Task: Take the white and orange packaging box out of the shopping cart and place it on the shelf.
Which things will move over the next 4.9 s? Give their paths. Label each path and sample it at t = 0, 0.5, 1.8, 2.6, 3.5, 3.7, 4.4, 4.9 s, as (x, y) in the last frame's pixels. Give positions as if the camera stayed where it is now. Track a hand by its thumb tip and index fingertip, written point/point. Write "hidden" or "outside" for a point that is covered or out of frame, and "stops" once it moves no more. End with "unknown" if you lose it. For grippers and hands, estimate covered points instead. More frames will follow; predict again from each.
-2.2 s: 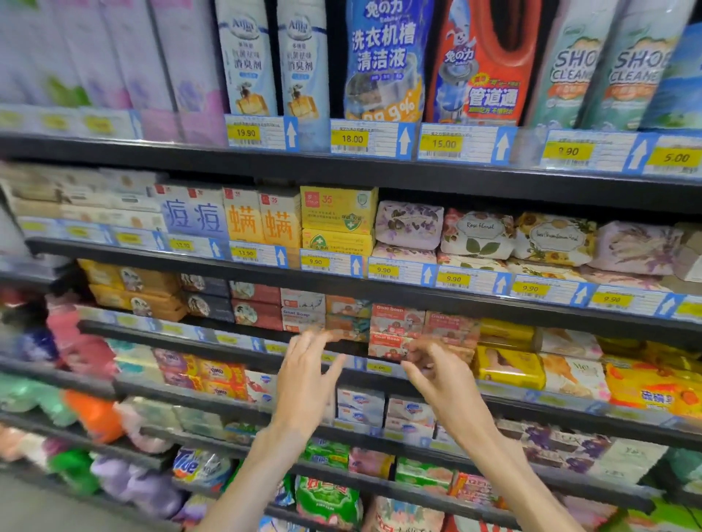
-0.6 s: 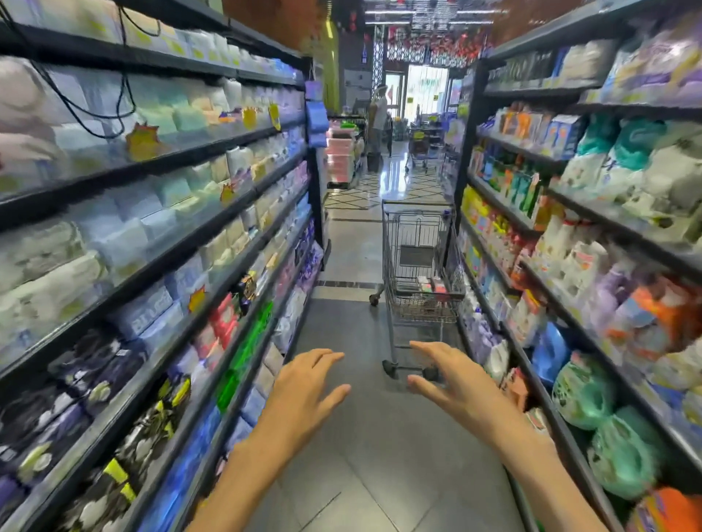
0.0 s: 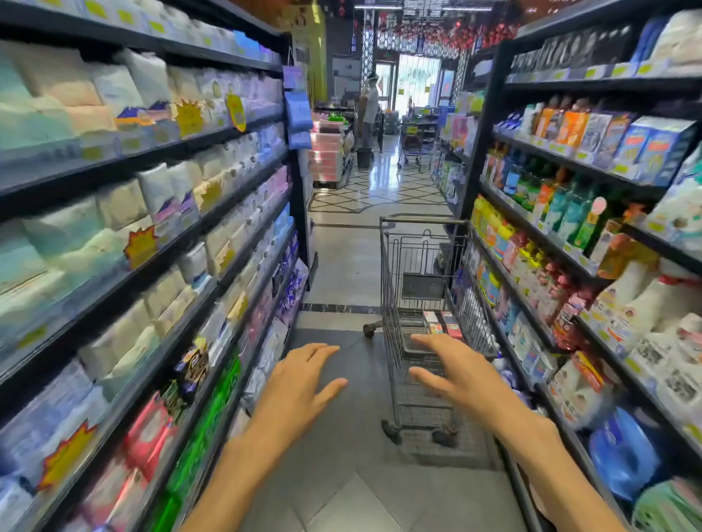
white Goat Soap box: (432, 320) (432, 320) (432, 320) (432, 320) (426, 306) (426, 305) (460, 265) (487, 259)
orange and teal soap box: (437, 331) (437, 331) (437, 331) (437, 331) (436, 329) (435, 330) (466, 290) (464, 280)
left hand: (346, 377)/(337, 346) (366, 249)/(366, 240) (439, 259)/(443, 261) (433, 319)/(430, 312) (426, 301)/(426, 301) (424, 301)/(427, 300) (456, 259)/(463, 255) (480, 249)/(492, 244)
right hand: (408, 369)/(412, 337) (400, 248)/(406, 235) (455, 251)/(464, 256) (437, 306)/(442, 311) (437, 322)/(436, 328) (437, 325)/(438, 329) (460, 286)/(470, 287) (450, 274)/(459, 271)

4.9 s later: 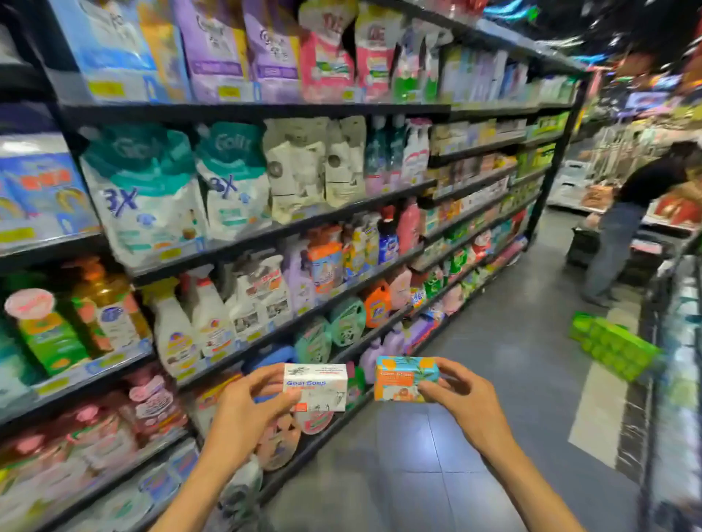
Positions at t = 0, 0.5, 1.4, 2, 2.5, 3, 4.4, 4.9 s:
white Goat Soap box: (315, 387) (534, 294) (588, 203) (573, 174) (529, 161) (494, 160) (471, 170) (471, 171)
orange and teal soap box: (406, 378) (637, 303) (651, 206) (612, 173) (557, 158) (509, 155) (481, 166) (482, 166)
left hand: (295, 404)/(295, 377) (517, 297)/(516, 279) (580, 201)/(580, 193) (569, 174)/(567, 168) (526, 162)/(522, 157) (490, 162)/(484, 158) (467, 173)/(461, 173) (466, 173)/(461, 174)
right hand: (421, 391)/(425, 368) (652, 312)/(659, 296) (661, 214)/(670, 204) (618, 179)/(621, 172) (562, 161)/(561, 156) (512, 156)/(508, 153) (483, 167)/(479, 165) (483, 168)/(483, 164)

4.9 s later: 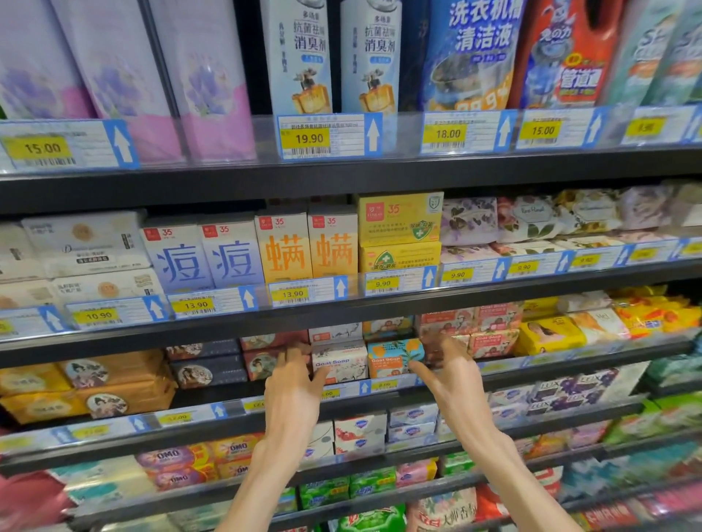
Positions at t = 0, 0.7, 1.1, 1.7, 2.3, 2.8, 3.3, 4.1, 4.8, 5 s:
left hand: (327, 363)/(305, 358) (326, 363)/(303, 359) (326, 362)/(303, 357) (281, 378)/(267, 365) unknown
right hand: (412, 362)/(426, 347) (409, 359)/(420, 343) (404, 380)/(404, 379) (320, 394)/(318, 394) outside unknown

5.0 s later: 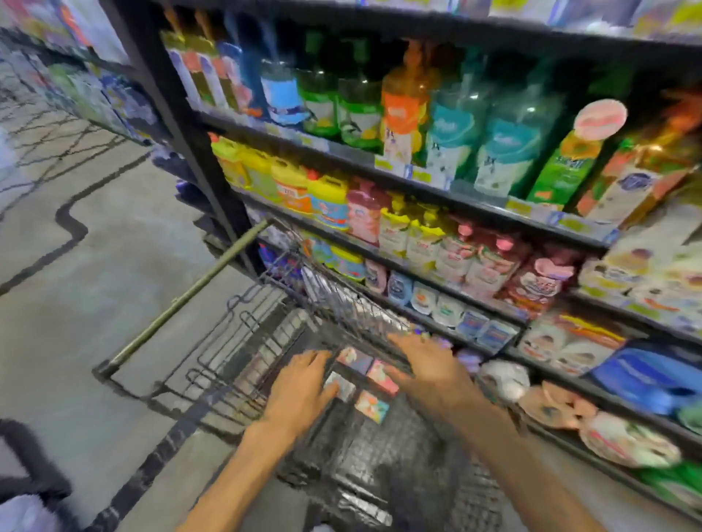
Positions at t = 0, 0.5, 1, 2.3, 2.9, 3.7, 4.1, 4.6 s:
white Goat Soap box: (340, 386) (340, 386) (340, 386) (351, 387) (594, 465) hidden hidden hidden
orange and teal soap box: (372, 407) (372, 407) (372, 407) (388, 407) outside hidden hidden hidden
left hand: (339, 380)/(327, 350) (340, 384)/(332, 369) (346, 389)/(333, 372) (339, 384)/(340, 375) (564, 462)/(578, 432) unknown
right hand: (383, 358)/(389, 327) (378, 387)/(389, 370) (368, 404)/(379, 392) (388, 412)/(400, 405) outside unknown

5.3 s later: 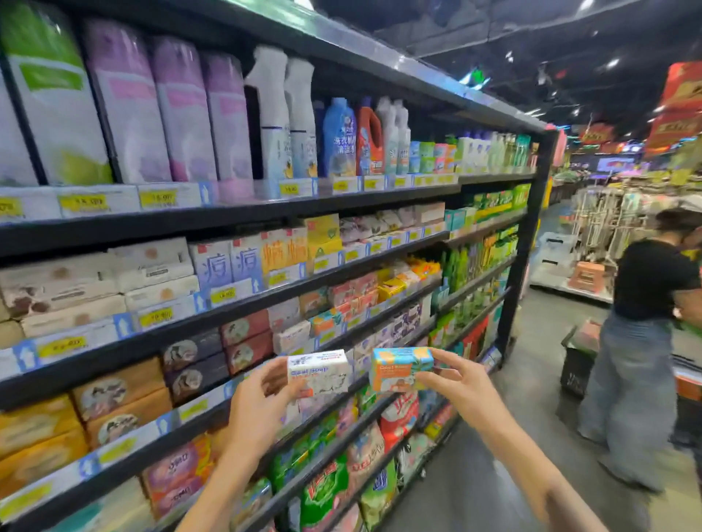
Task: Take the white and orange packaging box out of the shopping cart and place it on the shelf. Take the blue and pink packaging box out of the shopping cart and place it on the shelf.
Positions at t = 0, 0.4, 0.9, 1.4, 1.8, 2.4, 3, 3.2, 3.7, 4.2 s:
white Goat Soap box: (318, 373) (305, 326) (296, 319) (296, 315) (293, 317) (296, 315) (296, 315) (296, 315) hidden hidden
orange and teal soap box: (403, 369) (356, 310) (332, 303) (330, 306) (326, 304) (326, 304) (324, 305) (324, 305) hidden hidden
left hand: (302, 382)/(298, 362) (292, 334)/(285, 320) (287, 322)/(267, 322) (285, 319)/(278, 327) (283, 321)/(274, 328) (285, 320)/(276, 326) (268, 362)/(255, 354) (211, 443)/(194, 431) unknown
right hand: (418, 376)/(418, 351) (368, 313)/(366, 299) (342, 298)/(339, 291) (341, 301)/(341, 296) (337, 301)/(343, 293) (336, 299)/(339, 291) (309, 339)/(302, 332) (248, 406)/(228, 396) unknown

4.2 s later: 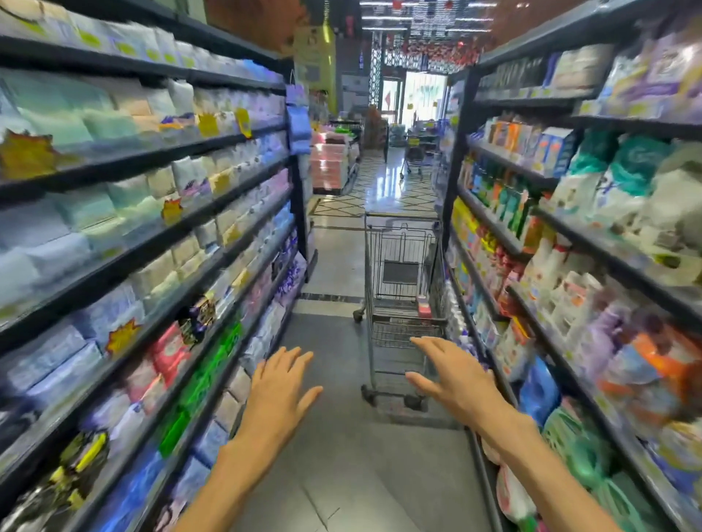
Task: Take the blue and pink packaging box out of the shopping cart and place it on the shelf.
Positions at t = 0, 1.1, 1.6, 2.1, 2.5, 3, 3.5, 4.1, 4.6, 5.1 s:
dark blue soap box: hidden hidden (422, 299) (422, 299) (422, 299) (422, 299) (418, 291) (413, 288) (430, 259) (446, 228)
pink soap box: (424, 309) (424, 309) (424, 309) (424, 309) (424, 309) (424, 309) (424, 310) (419, 323) (430, 293) (427, 261)
left hand: (319, 392)/(307, 359) (339, 219)/(338, 211) (389, 205)/(391, 200) (421, 234)/(427, 235) (416, 273)/(415, 274) (422, 300)/(421, 294) (419, 288)/(418, 286) (410, 283)/(414, 284) (428, 254)/(434, 253) (442, 225)/(450, 219)
right hand: (408, 372)/(413, 335) (369, 216)/(378, 206) (408, 209)/(418, 203) (431, 233)/(444, 233) (422, 263)/(431, 271) (415, 287)/(425, 292) (426, 290)/(425, 299) (419, 307)/(423, 310) (425, 273)/(433, 274) (412, 235)/(419, 239)

